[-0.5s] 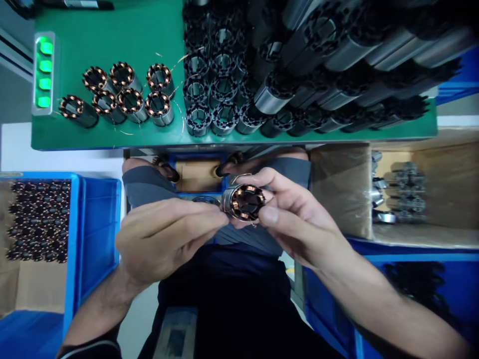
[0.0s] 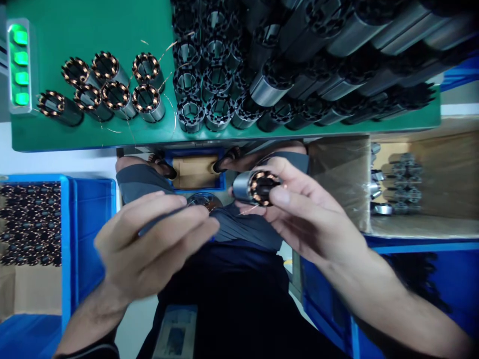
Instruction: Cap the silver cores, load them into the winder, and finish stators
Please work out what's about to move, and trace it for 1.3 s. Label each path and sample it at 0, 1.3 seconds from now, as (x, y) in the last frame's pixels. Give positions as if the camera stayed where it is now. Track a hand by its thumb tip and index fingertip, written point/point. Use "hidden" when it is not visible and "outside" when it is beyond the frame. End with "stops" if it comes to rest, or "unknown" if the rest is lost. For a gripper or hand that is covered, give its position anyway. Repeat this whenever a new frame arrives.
copper-wound stator: (257, 187) (234, 214)
right hand: (262, 195)/(259, 183) (231, 239)/(238, 184)

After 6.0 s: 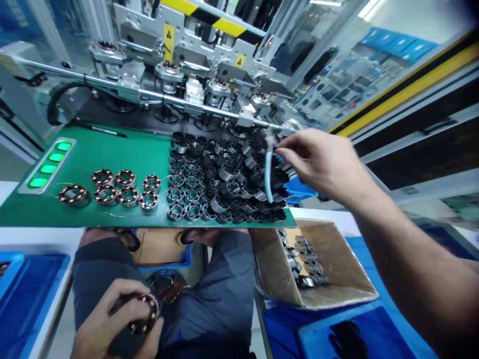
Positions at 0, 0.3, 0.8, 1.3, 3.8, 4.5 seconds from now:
copper-wound stator: (153, 302) (140, 296) (157, 298) (151, 298) outside hidden
copper-wound stator: (75, 196) (75, 196) (75, 196) (75, 196) (75, 196) (96, 256)
blue-handled wire cutters: (271, 162) (244, 207) (189, 300) (184, 296) (168, 317) (193, 307)

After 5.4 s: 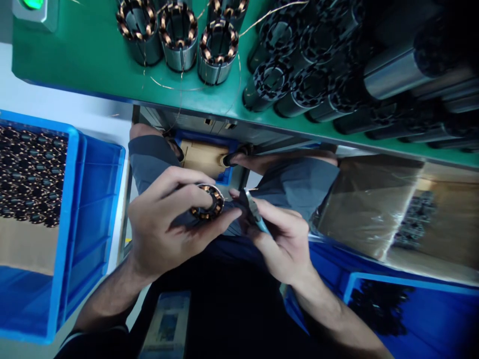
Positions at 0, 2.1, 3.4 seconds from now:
copper-wound stator: (206, 201) (18, 270) hidden
copper-wound stator: (140, 32) (140, 32) (205, 203)
blue-handled wire cutters: (254, 212) (210, 201) (249, 217)
left hand: (235, 214)/(216, 210) (36, 246)/(22, 245) (234, 210)/(217, 215)
right hand: (249, 225)/(227, 196) (209, 206)/(200, 190) (245, 229)/(225, 199)

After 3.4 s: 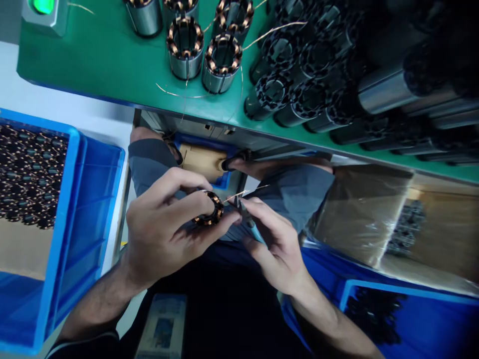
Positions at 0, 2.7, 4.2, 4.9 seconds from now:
copper-wound stator: (207, 207) (4, 271) hidden hidden
copper-wound stator: (144, 14) (144, 14) (208, 210) (203, 186)
blue-handled wire cutters: (249, 222) hidden (251, 227) (240, 198)
left hand: (235, 215)/(218, 220) (47, 245)/(24, 240) (235, 216)/(216, 220) (213, 185)/(203, 188)

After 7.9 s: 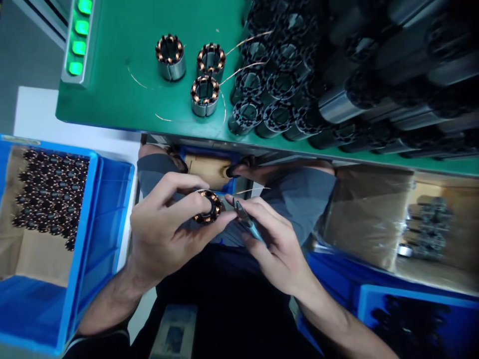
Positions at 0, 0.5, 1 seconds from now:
copper-wound stator: (207, 206) (210, 212) (203, 189)
blue-handled wire cutters: (247, 219) (248, 223) (232, 211)
left hand: (227, 211)/(213, 214) (233, 212)/(214, 221) (213, 189)/(209, 191)
right hand: (244, 229)/(220, 199) (244, 231)/(218, 209) (231, 218)/(223, 186)

